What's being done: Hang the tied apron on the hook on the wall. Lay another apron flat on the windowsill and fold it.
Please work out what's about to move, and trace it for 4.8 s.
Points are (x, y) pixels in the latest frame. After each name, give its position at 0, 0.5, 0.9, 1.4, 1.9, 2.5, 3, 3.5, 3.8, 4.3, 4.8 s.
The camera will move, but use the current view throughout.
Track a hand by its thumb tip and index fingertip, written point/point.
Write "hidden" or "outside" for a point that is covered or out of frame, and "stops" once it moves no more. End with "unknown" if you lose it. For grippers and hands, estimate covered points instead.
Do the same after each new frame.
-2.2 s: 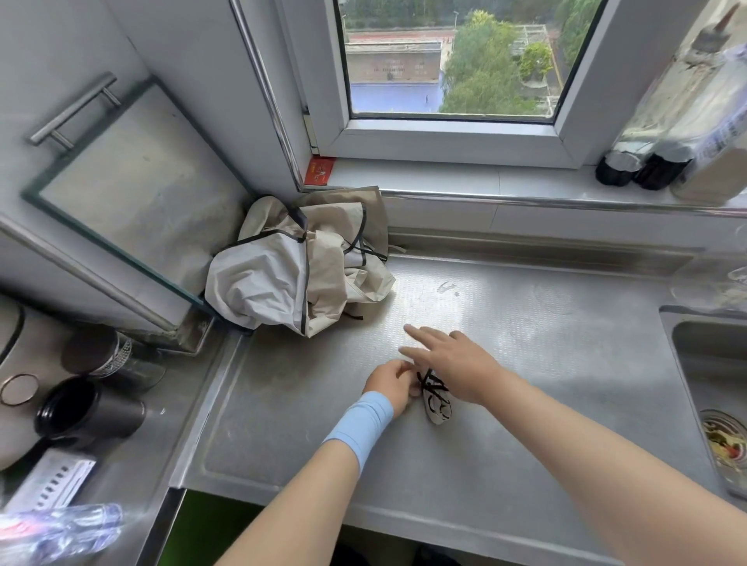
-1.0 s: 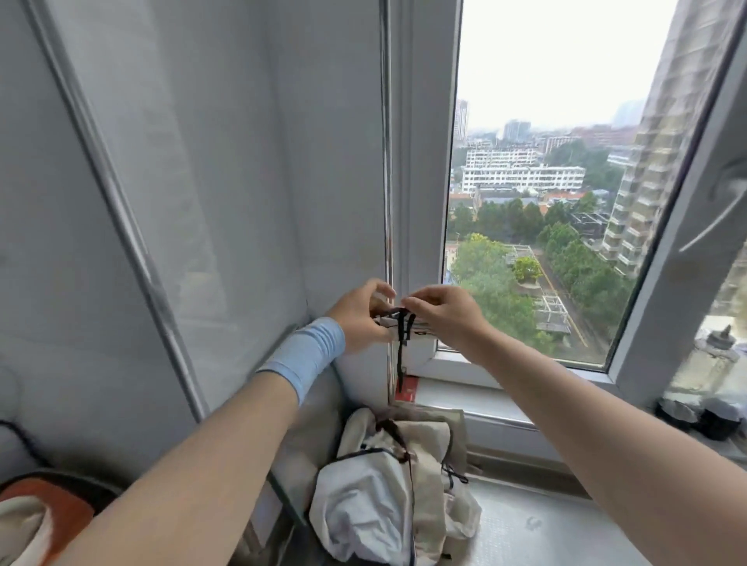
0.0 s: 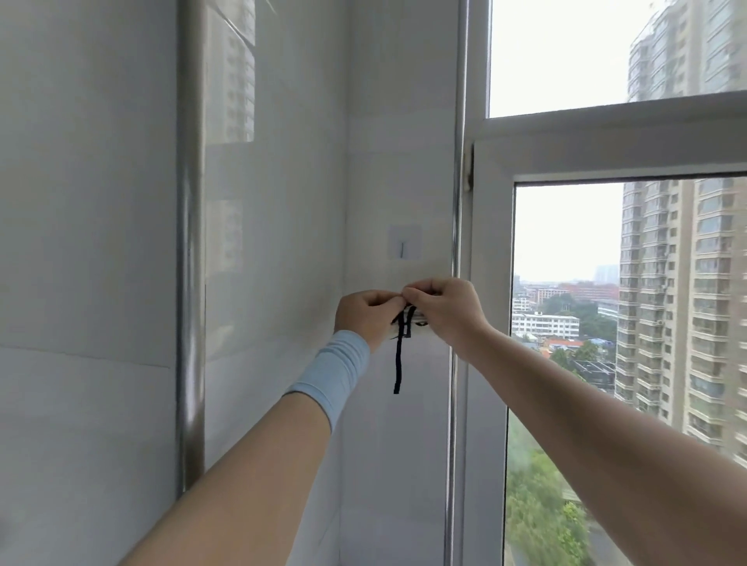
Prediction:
rolled beige apron tied with black straps: (405, 321) (400, 279) (404, 271) (402, 277) (403, 289) stops
left hand: (402, 299)/(408, 302) (398, 253)/(400, 260) (396, 244)/(399, 250) (394, 256)/(399, 269) (395, 265)/(394, 270) (386, 275)/(390, 265) (444, 498)/(442, 501) outside outside outside outside
right hand: (406, 291)/(402, 295) (409, 251)/(402, 260) (418, 253)/(414, 266) (413, 253)/(415, 267) (419, 268)/(418, 280) (411, 288)/(409, 262) (457, 511)/(451, 512) outside outside outside outside

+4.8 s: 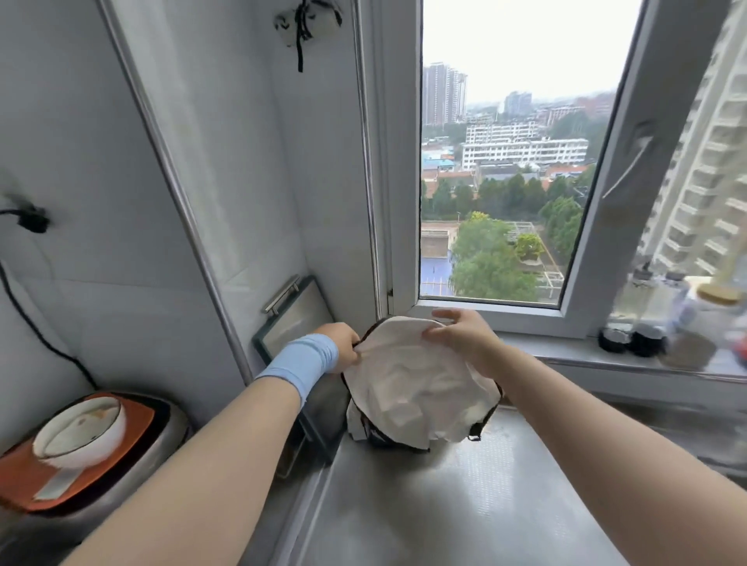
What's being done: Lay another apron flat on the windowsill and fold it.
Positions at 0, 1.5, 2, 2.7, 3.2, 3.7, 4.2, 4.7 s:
beige bear-print apron with black trim: (418, 383) outside outside (542, 439) (527, 473) (527, 494) (510, 500) (517, 523)
left hand: (357, 353)/(353, 361) (399, 231)/(406, 222) (394, 274)/(397, 279) (481, 302)/(477, 305) (485, 448)/(477, 439) (460, 484)/(457, 477) outside (462, 552)/(465, 544)
right hand: (424, 334)/(428, 316) (725, 278)/(708, 230) outside (596, 323)/(595, 302) (525, 458)/(517, 452) (536, 483)/(530, 467) outside/(504, 563) outside/(560, 558)

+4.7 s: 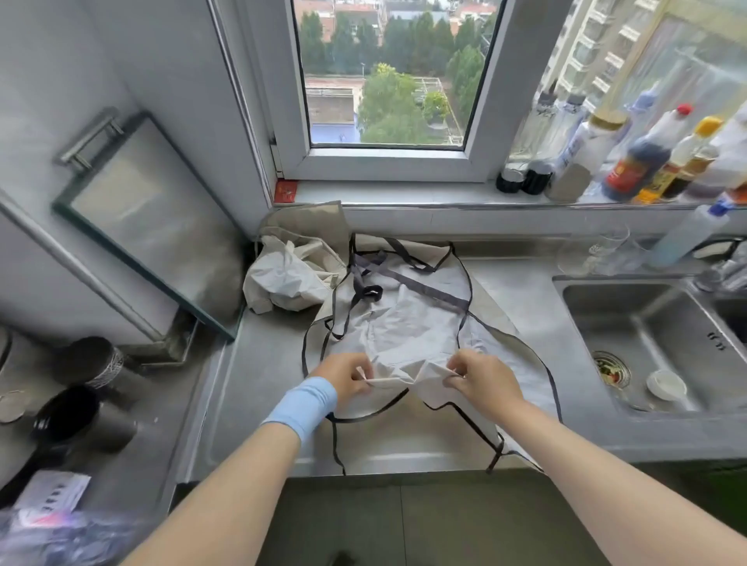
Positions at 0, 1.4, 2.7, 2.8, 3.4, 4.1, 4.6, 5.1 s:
beige bear-print apron with black trim: (414, 356) (424, 348) (432, 386) (434, 385) (423, 378) (412, 380) (417, 375) (420, 375)
left hand: (367, 388)/(370, 382) (373, 272)/(380, 260) (411, 352)/(412, 356) (397, 318)/(406, 319) (362, 302)/(351, 296) (354, 281)/(338, 271) (361, 283)/(374, 283) (412, 320)/(410, 299)
right hand: (445, 383)/(451, 372) (405, 265)/(404, 253) (453, 357)/(452, 366) (448, 328)/(443, 336) (386, 305)/(370, 283) (426, 304)/(424, 276) (446, 271)/(445, 268) (457, 325)/(455, 306)

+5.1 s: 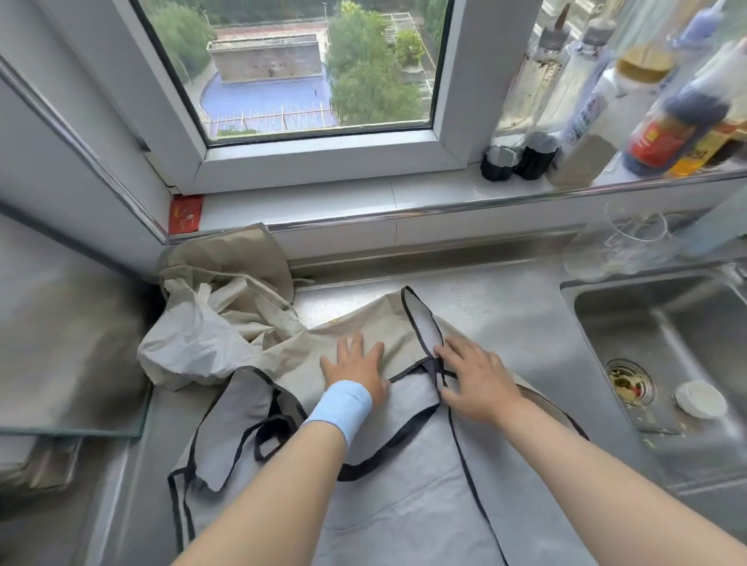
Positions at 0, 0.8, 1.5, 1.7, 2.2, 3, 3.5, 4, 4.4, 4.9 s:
beige bear-print apron with black trim: (397, 461) (429, 432) (430, 412) (441, 407) (447, 416) (446, 420) (470, 450) (493, 426) (457, 425) (438, 427)
left hand: (381, 379)/(378, 345) (355, 364)/(341, 340) (286, 401)/(291, 383) (263, 468)/(251, 461) (257, 556)/(245, 544) outside (432, 547)/(414, 473) (447, 468)/(444, 433) (377, 455)/(379, 420) (397, 399)/(386, 357)
right hand: (441, 384)/(438, 350) (403, 363)/(401, 326) (392, 359)/(382, 329) (377, 435)/(357, 406) (371, 548)/(360, 462) outside/(359, 487) (393, 412)/(384, 433) (505, 434)/(504, 382) (441, 424)/(434, 402) (396, 345)/(397, 347)

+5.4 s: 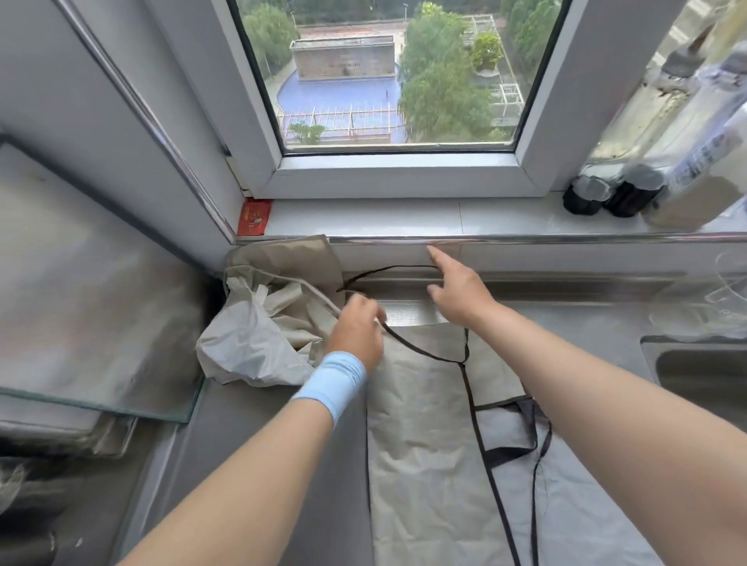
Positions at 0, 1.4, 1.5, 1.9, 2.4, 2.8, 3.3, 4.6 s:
beige bear-print apron with black trim: (467, 449) (467, 453) (467, 453) (467, 453) (458, 450) (450, 472) (409, 463) (427, 448)
left hand: (371, 324)/(383, 318) (411, 418)/(404, 385) (427, 451)/(419, 415) (473, 482)/(468, 434) outside/(530, 527) (544, 514)/(544, 529) (337, 548)/(339, 525) (461, 369)/(456, 374)
right hand: (432, 286)/(429, 252) (425, 429)/(433, 391) (430, 428)/(436, 388) (563, 492)/(561, 445) outside/(676, 545) (533, 555)/(523, 539) (417, 547)/(418, 505) (486, 327)/(472, 318)

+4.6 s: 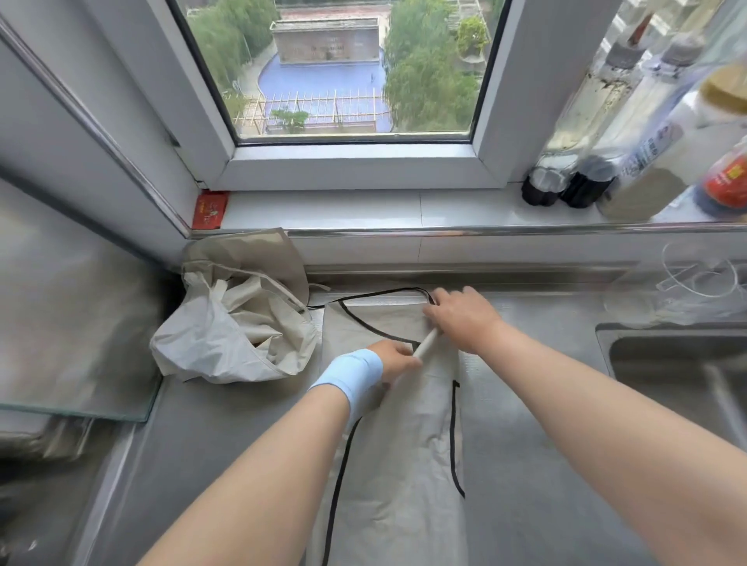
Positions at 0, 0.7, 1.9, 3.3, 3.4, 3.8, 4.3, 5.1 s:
beige bear-print apron with black trim: (394, 438) (386, 431) (369, 455) (390, 475) (388, 463) (386, 433) (389, 423) (383, 436)
left hand: (419, 361)/(414, 366) (411, 342)/(388, 346) (324, 379)/(314, 388) (356, 389)/(356, 373) (376, 373)/(368, 349) (414, 301)/(397, 293) (392, 302)/(390, 296) (363, 403)/(351, 345)
right hand: (445, 318)/(433, 310) (443, 312)/(427, 308) (373, 354)/(367, 353) (417, 371)/(411, 344) (426, 346)/(431, 324) (409, 319)/(404, 311) (413, 337)/(421, 299) (371, 379)/(377, 337)

